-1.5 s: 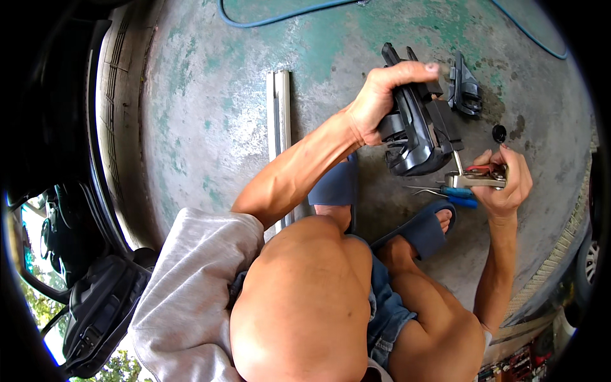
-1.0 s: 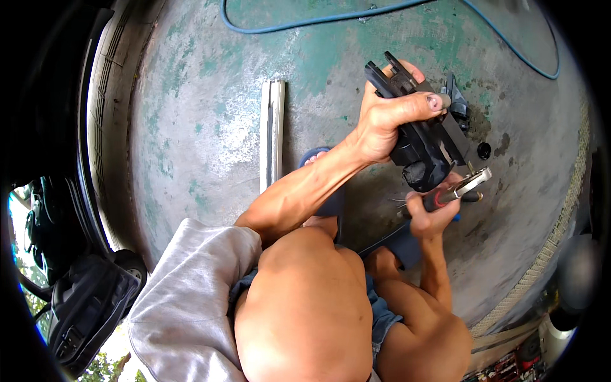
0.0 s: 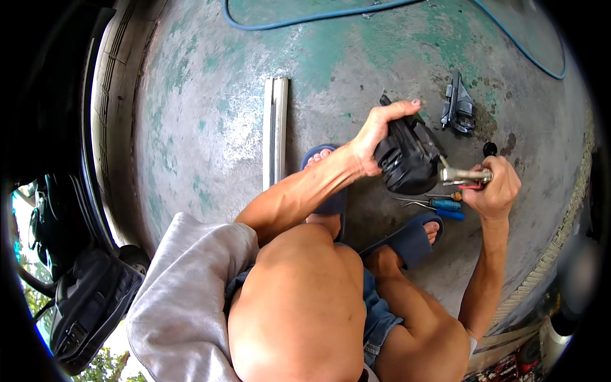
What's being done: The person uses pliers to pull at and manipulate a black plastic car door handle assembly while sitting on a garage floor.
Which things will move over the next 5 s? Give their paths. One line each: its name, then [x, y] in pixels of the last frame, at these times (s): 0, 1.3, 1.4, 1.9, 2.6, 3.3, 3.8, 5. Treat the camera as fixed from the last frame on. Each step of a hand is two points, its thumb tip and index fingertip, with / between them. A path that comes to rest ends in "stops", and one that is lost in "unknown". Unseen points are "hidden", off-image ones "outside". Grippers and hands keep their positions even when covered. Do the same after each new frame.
black plastic door handle assembly: [409, 151] [391, 143] [386, 148] [394, 148] [416, 97] [398, 92] [409, 108] [418, 116]
locking pliers with red and black grip: [468, 178] [411, 220] [415, 218] [426, 208] [432, 153] [467, 188] [499, 201] [475, 188]
left hand: [415, 98]/[417, 112] [432, 138]/[427, 135] [429, 150]/[418, 142] [424, 146]/[409, 126] [440, 83]/[417, 74] [387, 39]/[393, 44] [379, 69]/[406, 81] [407, 91]/[396, 70]
right hand: [475, 167]/[487, 156] [428, 230]/[428, 213] [438, 228]/[439, 214] [446, 224]/[455, 206] [429, 186]/[442, 176] [451, 246]/[451, 204] [473, 240]/[476, 185] [433, 229]/[439, 177]

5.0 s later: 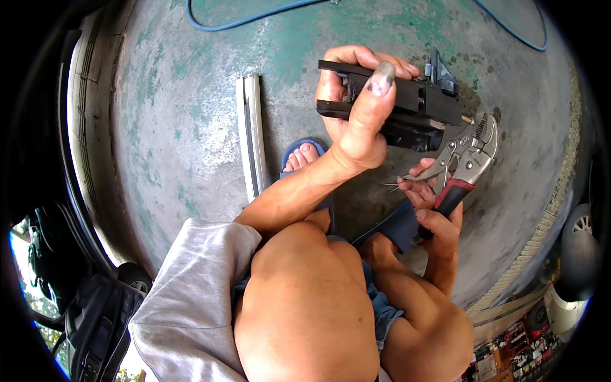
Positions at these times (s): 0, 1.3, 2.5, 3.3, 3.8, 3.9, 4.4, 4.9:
black plastic door handle assembly: [396, 105] [401, 107] [403, 124] [386, 121] [390, 153] [399, 159] [384, 150] [401, 130]
locking pliers with red and black grip: [463, 170] [451, 164] [433, 167] [429, 150] [447, 151] [459, 157] [446, 165] [444, 171]
left hand: [382, 80]/[368, 57] [397, 100]/[386, 60] [403, 114]/[389, 89] [349, 77]/[367, 85] [381, 106]/[396, 121] [391, 108]/[404, 124] [379, 98]/[391, 107] [384, 65]/[398, 80]
right hand: [424, 216]/[423, 161] [431, 183]/[424, 158] [400, 188]/[402, 171] [408, 172]/[421, 154] [463, 160]/[475, 129] [476, 160]/[486, 125] [445, 159]/[476, 137] [418, 172]/[452, 148]

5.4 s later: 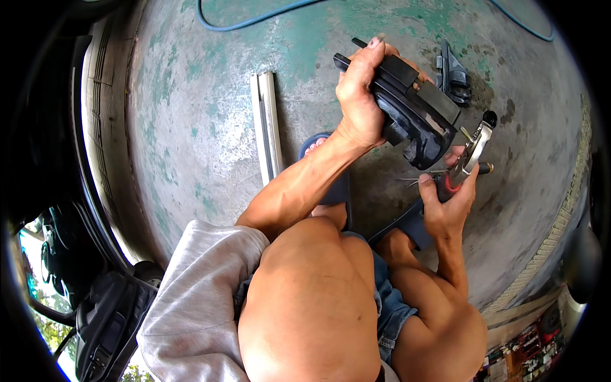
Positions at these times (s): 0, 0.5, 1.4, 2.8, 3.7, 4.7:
black plastic door handle assembly: [409, 107] [410, 111] [406, 95] [415, 112] [413, 133] [424, 124]
locking pliers with red and black grip: [465, 162] [463, 162] [470, 167] [455, 169] [459, 148] [479, 156]
left hand: [368, 41]/[400, 68] [366, 56]/[401, 69] [358, 46]/[388, 51] [406, 87]/[399, 71] [388, 85]/[408, 98] [429, 79]/[435, 101]
right hand: [428, 176]/[457, 147] [420, 178]/[436, 155] [435, 189]/[446, 150] [421, 182]/[423, 160] [454, 155]/[473, 128] [470, 154]/[495, 137]

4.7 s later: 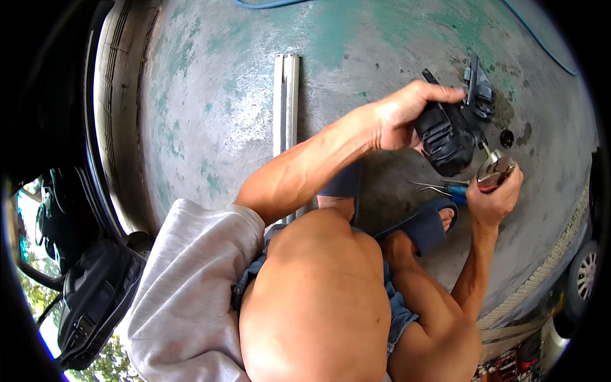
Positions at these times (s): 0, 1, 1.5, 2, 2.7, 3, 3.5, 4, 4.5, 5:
black plastic door handle assembly: [447, 131] [444, 101] [444, 126] [436, 120] [439, 100] [447, 137] [444, 99] [437, 115] [436, 131] [430, 164]
locking pliers with red and black grip: [494, 172] [472, 170] [503, 173] [474, 171] [466, 172] [499, 173] [469, 176] [486, 162] [473, 170] [501, 188]
left hand: [459, 88]/[461, 110] [457, 87]/[445, 79] [463, 103]/[467, 108] [453, 103]/[451, 101] [466, 99]/[447, 83] [458, 104]/[463, 111] [462, 96]/[449, 80] [451, 86]/[453, 94] [446, 99]/[447, 107] [453, 129]/[455, 139]
right hand: [484, 169]/[512, 157] [440, 179]/[451, 154] [490, 165]/[517, 149] [450, 183]/[466, 163] [446, 192]/[446, 160] [489, 166]/[509, 150] [446, 186]/[454, 157] [463, 170]/[482, 147] [456, 176]/[476, 156] [518, 182]/[523, 155]

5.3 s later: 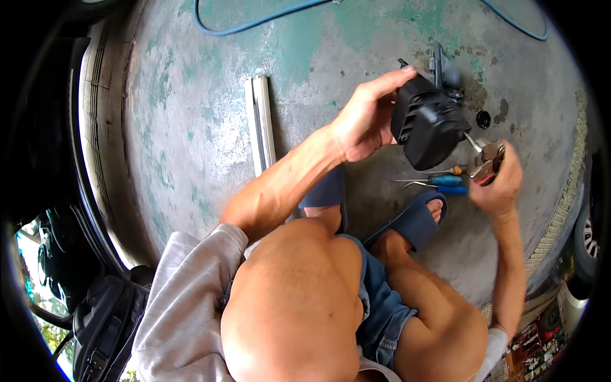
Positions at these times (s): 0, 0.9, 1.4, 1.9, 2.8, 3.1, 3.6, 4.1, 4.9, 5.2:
black plastic door handle assembly: [428, 119] [425, 88] [400, 61] [396, 91] [375, 82] [367, 81] [378, 84] [402, 122] [409, 117] [416, 117]
locking pliers with red and black grip: [488, 163] [464, 189] [450, 145] [455, 137] [424, 141] [434, 147] [464, 150] [466, 134] stops
left hand: [407, 72]/[424, 87] [366, 168]/[447, 101] [328, 17]/[369, 23] [361, 43]/[389, 59] [337, 51]/[364, 52] [317, 35]/[362, 40] [325, 33]/[374, 31] [352, 70]/[426, 67] [415, 144]/[404, 95] [419, 152]/[430, 97]
right hand: [478, 163]/[498, 136] [427, 236]/[407, 188] [403, 171]/[417, 139] [425, 155]/[437, 126] [398, 164]/[408, 143] [409, 155]/[403, 143] [424, 154]/[421, 140] [439, 156]/[425, 133] [421, 151]/[439, 128] [430, 158]/[453, 140]

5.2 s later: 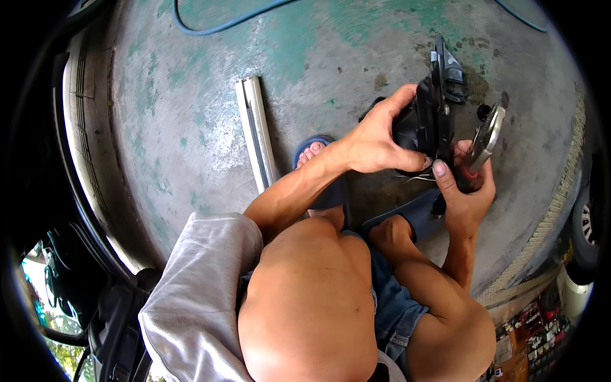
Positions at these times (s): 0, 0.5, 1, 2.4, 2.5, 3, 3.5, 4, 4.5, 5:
black plastic door handle assembly: [423, 122] [418, 126] [398, 130] [384, 112] [382, 110] [384, 114] [401, 117] [397, 113] [405, 118] [408, 127]
locking pliers with red and black grip: [479, 153] [466, 148] [454, 138] [391, 171] [403, 163] [409, 171] [409, 171] [409, 171] [409, 171] hidden
left hand: [427, 162]/[438, 102] [413, 164]/[426, 103] [405, 148]/[409, 116] [392, 126]/[397, 94] [389, 122]/[392, 96] [387, 120]/[396, 88] [403, 124]/[409, 92] [397, 120]/[404, 94] [409, 123]/[414, 107] [417, 142]/[426, 114]
right hand: [435, 165]/[459, 144] [430, 160]/[454, 138] [422, 151]/[440, 133] [391, 174]/[395, 164] [403, 166]/[408, 153] [475, 123]/[497, 112] [476, 117]/[489, 104] [474, 115]/[488, 104] [473, 117]/[482, 107] [483, 121]/[493, 111]

